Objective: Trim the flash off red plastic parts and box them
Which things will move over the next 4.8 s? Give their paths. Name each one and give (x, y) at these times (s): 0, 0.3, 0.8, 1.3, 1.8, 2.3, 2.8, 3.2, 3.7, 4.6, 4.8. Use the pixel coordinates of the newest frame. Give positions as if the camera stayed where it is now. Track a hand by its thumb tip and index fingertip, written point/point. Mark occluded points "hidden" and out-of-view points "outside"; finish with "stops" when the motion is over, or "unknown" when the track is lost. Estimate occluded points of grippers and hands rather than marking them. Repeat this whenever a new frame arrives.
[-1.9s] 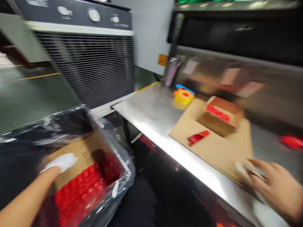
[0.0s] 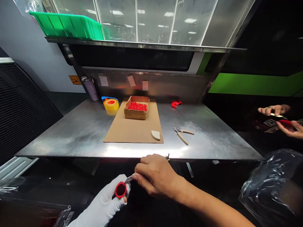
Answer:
metal utility knife: (131, 178) (130, 179) (130, 181) (131, 182) (132, 181) (134, 186) (145, 167) (133, 180) (131, 179) (134, 189) (140, 185)
left hand: (129, 195)/(129, 187) (126, 196)/(127, 179) (128, 192)/(127, 188) (130, 191)/(123, 198) (129, 185)/(122, 194) (133, 188)/(130, 192) (133, 198)/(127, 197) (129, 185)/(123, 192) (128, 183)/(123, 190) (129, 182)/(122, 190) (130, 186)/(125, 194)
right hand: (135, 177)/(141, 176) (134, 179)/(141, 178) (134, 179)/(141, 178) (134, 182)/(141, 181) (134, 184)/(138, 183) (124, 192)/(122, 195) (137, 172)/(137, 174) (137, 174)/(141, 182) (136, 177)/(139, 181) (128, 189)/(124, 186) (126, 186)/(126, 192)

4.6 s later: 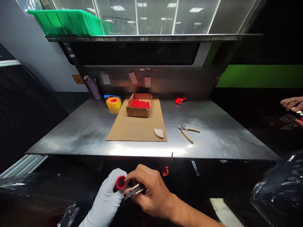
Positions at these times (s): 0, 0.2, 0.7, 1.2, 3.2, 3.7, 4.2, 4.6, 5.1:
red plastic tube part: (121, 183) (123, 186) (127, 192) (115, 180) hidden (120, 182) (119, 182) (121, 183) (121, 184)
metal utility knife: (135, 190) (141, 186) (136, 175) (141, 176) (124, 205) (124, 209) (124, 214) (128, 192) (126, 199)
white wedge-shaped pad: (159, 133) (159, 133) (159, 133) (159, 133) (114, 187) (114, 189) (113, 192) (122, 173) (120, 179)
left hand: (131, 182)/(124, 190) (132, 185)/(127, 193) (134, 188)/(136, 189) (110, 172)/(119, 164) unknown
right hand: (129, 190)/(125, 186) (127, 187)/(127, 193) (124, 188)/(134, 183) (131, 180)/(135, 183) (122, 185)/(121, 187) (123, 186)/(123, 188) (122, 184)/(122, 187) (124, 180)/(124, 185) (125, 183)/(123, 186)

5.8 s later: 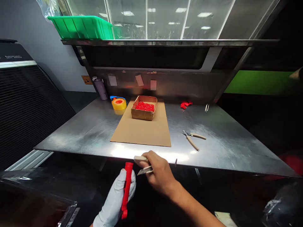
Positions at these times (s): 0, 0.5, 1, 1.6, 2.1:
red plastic tube part: (127, 189) (133, 184) (136, 186) (135, 186) (132, 198)
metal utility knife: (146, 170) (171, 138) (146, 181) (151, 178) (152, 171)
white wedge-shaped pad: (141, 159) (167, 139) (170, 140) stops
left hand: (128, 169)/(132, 177) (139, 185)/(139, 184) (139, 186)/(141, 184) (140, 187)/(141, 189) (136, 181)/(141, 195)
right hand: (143, 162)/(141, 161) (172, 140)/(168, 136) (130, 195)/(136, 183) (136, 184)/(139, 179) (140, 177)/(142, 180)

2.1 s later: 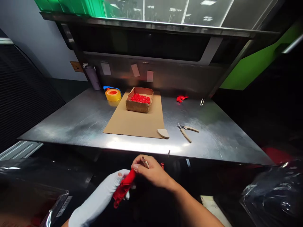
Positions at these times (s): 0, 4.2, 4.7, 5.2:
metal utility knife: (145, 162) (172, 135) (181, 136) (181, 136)
red plastic tube part: hidden (193, 115) (191, 113) (174, 115)
left hand: (129, 172)/(133, 184) (105, 130)/(106, 131) unknown
right hand: (132, 168)/(134, 170) (172, 137)/(169, 136) (183, 122)/(184, 121) (176, 123)/(172, 124)

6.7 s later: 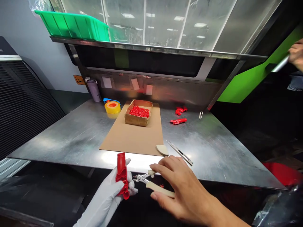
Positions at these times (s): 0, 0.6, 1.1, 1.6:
beige-handled cutting pliers: (152, 182) (134, 189) (130, 189) (129, 186)
left hand: (129, 179)/(130, 165) (128, 182)/(130, 169) (126, 186)/(128, 173) (129, 183)/(130, 174)
right hand: (155, 192)/(151, 171) (138, 198)/(140, 189) (137, 198)/(136, 192) (139, 195)/(138, 195)

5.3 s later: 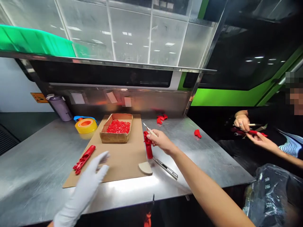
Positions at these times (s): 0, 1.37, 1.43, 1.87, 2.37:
beige-handled cutting pliers: (151, 131) (119, 213) (120, 215) outside outside
red plastic tube part: (148, 145) outside outside outside outside
left hand: (115, 162)/(114, 154) (88, 218)/(95, 196) (88, 221)/(93, 195) outside/(99, 216) (92, 221)/(99, 209)
right hand: (146, 136)/(147, 137) outside/(114, 219) outside/(117, 217) outside/(118, 223) outside

